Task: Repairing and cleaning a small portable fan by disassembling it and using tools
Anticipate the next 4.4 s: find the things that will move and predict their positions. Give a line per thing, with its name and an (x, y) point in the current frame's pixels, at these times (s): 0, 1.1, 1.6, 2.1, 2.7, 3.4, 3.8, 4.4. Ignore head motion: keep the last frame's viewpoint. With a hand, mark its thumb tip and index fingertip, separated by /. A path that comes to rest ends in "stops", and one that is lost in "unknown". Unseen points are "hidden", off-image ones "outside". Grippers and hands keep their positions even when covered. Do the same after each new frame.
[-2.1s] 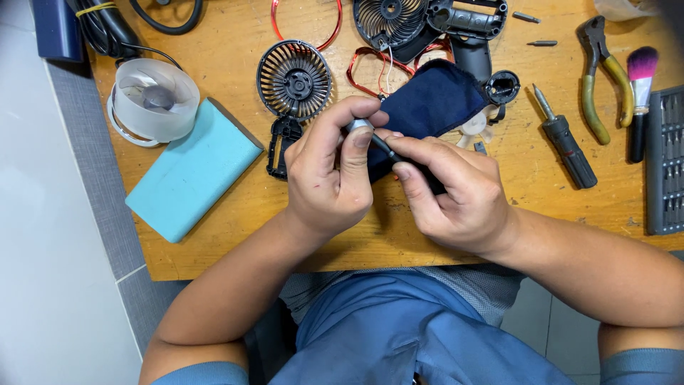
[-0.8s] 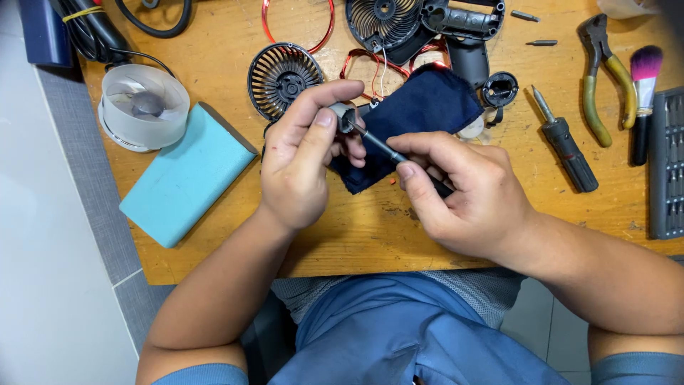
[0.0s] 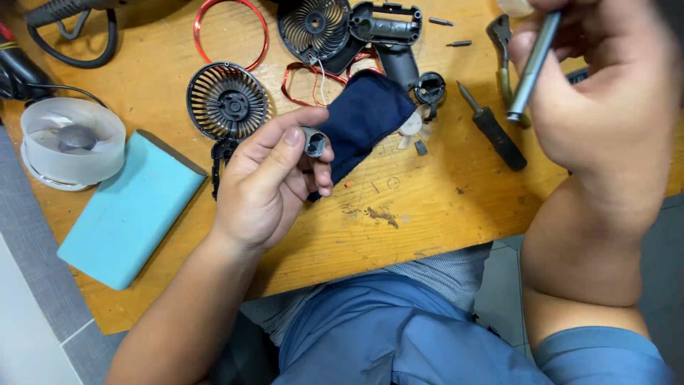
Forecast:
small silver motor housing: (313, 142) (303, 135) (292, 142) (326, 147) (347, 191) (319, 159) (327, 157) (327, 157)
slim gray precision screwdriver: (538, 59) (486, 90) stops
navy blue cloth: (361, 118) (345, 128) (515, 59) (513, 53) (507, 40) stops
black battery pack with wires: hidden hidden (305, 125) (305, 125) (305, 125) (305, 125) (304, 122) (327, 134)
small dark rectangular pad: (420, 148) (420, 148) (420, 148) (420, 148) (393, 139) (363, 128) (366, 130) (376, 123)
left hand: (298, 136)/(323, 116) (290, 131)/(313, 111) (279, 137)/(305, 113) (314, 140)/(337, 120) (354, 202)/(359, 186) (329, 166)/(314, 160) (311, 146)/(296, 111) (320, 150)/(317, 124)
right hand: (523, 33)/(540, 10) (388, 125)/(368, 90) (574, 73)/(567, 73) (612, 72)/(606, 96) (421, 150)/(419, 142) (375, 125)/(361, 116) (376, 135)/(364, 120) (387, 123)/(386, 115)

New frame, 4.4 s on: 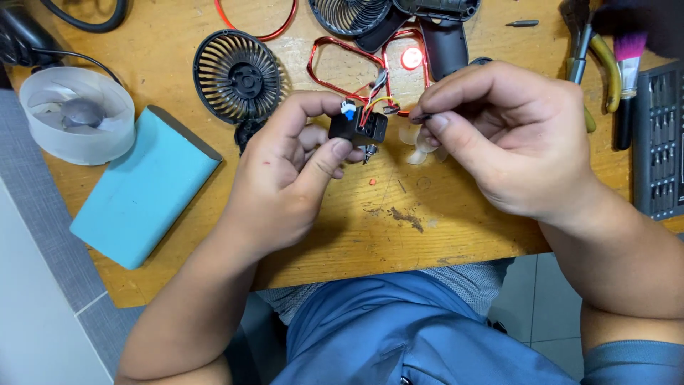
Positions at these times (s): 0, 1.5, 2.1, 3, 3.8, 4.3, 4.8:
small silver motor housing: (355, 151) (355, 151) (355, 151) (355, 151) (351, 152) (339, 142) (355, 130)
pink-bristled brush with black handle: (627, 89) (627, 89) (627, 89) (627, 89) (625, 78) (624, 72) (636, 66)
black battery pack with wires: (358, 126) (374, 148) (375, 143) (344, 117) (323, 119) stops
small dark rectangular pad: (418, 118) (396, 130) (403, 122) (422, 113) (379, 136) stops
left hand: (347, 143)/(347, 112) (372, 166)/(369, 134) (367, 160)/(371, 131) (340, 135)/(339, 106) (357, 168)/(349, 137) (358, 149)/(366, 125) (350, 140)/(370, 121)
right hand: (431, 118)/(430, 108) (398, 161)/(406, 156) (396, 155)/(404, 143) (416, 129)/(425, 127) (552, 96)/(543, 79) (641, 58)/(652, 45) (626, 64)/(660, 49)

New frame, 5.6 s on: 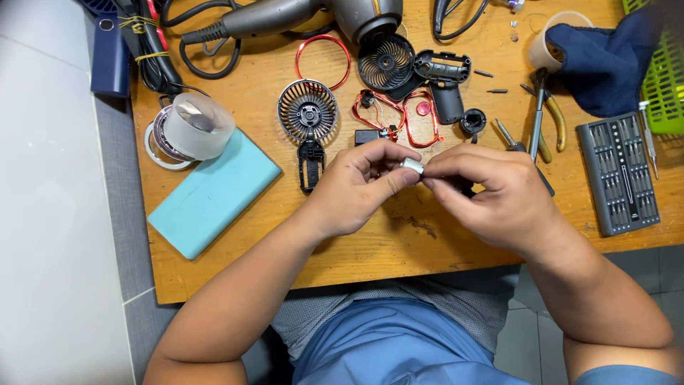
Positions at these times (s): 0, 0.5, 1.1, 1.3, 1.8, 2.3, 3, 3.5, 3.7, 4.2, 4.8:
small silver motor housing: (413, 167) (415, 175) (413, 177) (412, 178) (403, 160) (397, 151) (391, 139) (403, 156) (406, 160) (409, 166) (413, 160)
pink-bristled brush with black handle: (460, 184) (449, 189) (456, 187) (471, 175) (498, 148) (456, 171) (479, 158) (490, 162) (485, 176) (482, 176) (469, 183)
left hand: (415, 176)/(418, 162) (418, 187)/(423, 172) (413, 185)/(416, 167) (411, 186)/(413, 170) (410, 169)/(404, 154) (407, 174)/(408, 154) (391, 151)/(394, 137) (391, 159)/(400, 157) (396, 164)/(404, 159) (403, 170)/(411, 163) (404, 162)/(414, 160)
right hand: (431, 175)/(426, 172) (431, 190)/(440, 184) (448, 190)/(440, 173) (464, 181)/(451, 165) (509, 140)/(490, 114) (431, 171)/(424, 163) (441, 158)/(444, 136) (436, 175)/(444, 147) (434, 170)/(445, 156) (430, 169)/(432, 159) (427, 167)/(425, 163)

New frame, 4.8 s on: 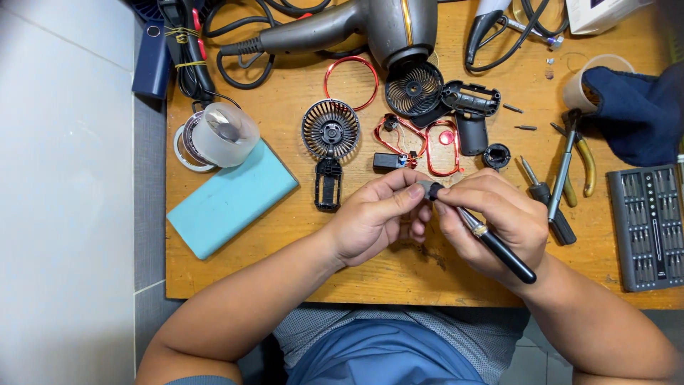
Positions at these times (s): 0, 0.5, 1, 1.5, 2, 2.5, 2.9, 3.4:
pink-bristled brush with black handle: (479, 229) (476, 229) (483, 211) (484, 197) (481, 199) (479, 201) (482, 194) (485, 200)
right hand: (441, 200)/(439, 196) (437, 201)/(433, 203) (435, 203)/(444, 196) (463, 196)/(462, 182) (457, 203)/(462, 185) (458, 203)/(461, 188) (458, 201)/(463, 185) (454, 206)/(458, 190)

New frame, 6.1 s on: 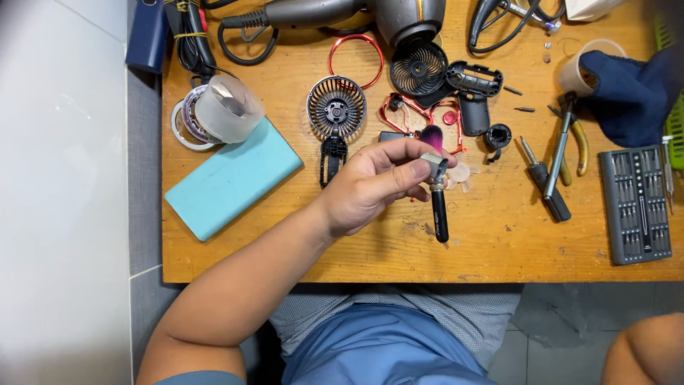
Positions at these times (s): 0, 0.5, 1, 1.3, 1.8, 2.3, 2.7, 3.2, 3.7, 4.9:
small silver motor housing: (434, 165) (421, 163) (417, 158) (422, 172) (410, 179) (403, 178) (418, 154) (426, 166) (431, 173) (434, 173)
small motor rotor with shaft: hidden hidden hidden hidden hidden (454, 150) (470, 151) (455, 172) stops
left hand: (426, 164)/(442, 158) (412, 162)/(432, 155) (408, 158)/(423, 157) (420, 171)/(418, 174) (414, 183)/(401, 187) (410, 182)/(399, 175) (415, 160)/(419, 150) (416, 167)/(433, 160) (420, 173)/(436, 167) (426, 180)/(437, 167)

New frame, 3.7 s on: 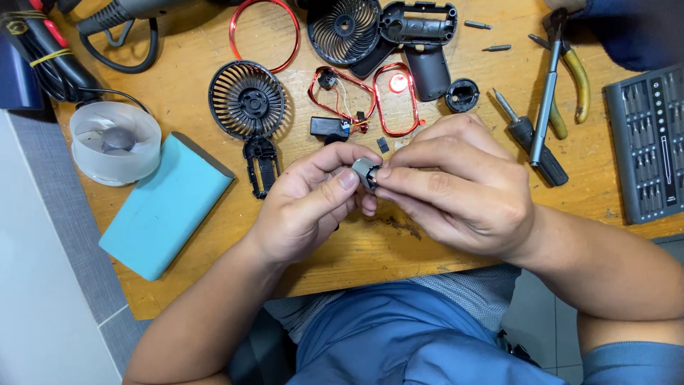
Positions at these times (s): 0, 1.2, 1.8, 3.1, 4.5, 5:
small silver motor housing: (367, 173) (372, 172) (375, 190) (382, 214) (358, 170) (362, 172)
small motor rotor with shaft: (375, 175) (384, 176) hidden hidden (381, 193) (379, 186)
left hand: (351, 179)/(375, 161) (361, 184)/(375, 161) (371, 208)/(360, 184) (373, 231)/(370, 207) (342, 176)/(370, 149) (348, 179)/(373, 150)
right hand: (381, 193)/(379, 175) (383, 188)/(386, 168) (395, 172)/(389, 170) (397, 197)/(391, 194) (390, 203)/(398, 189) (393, 201)/(394, 186)

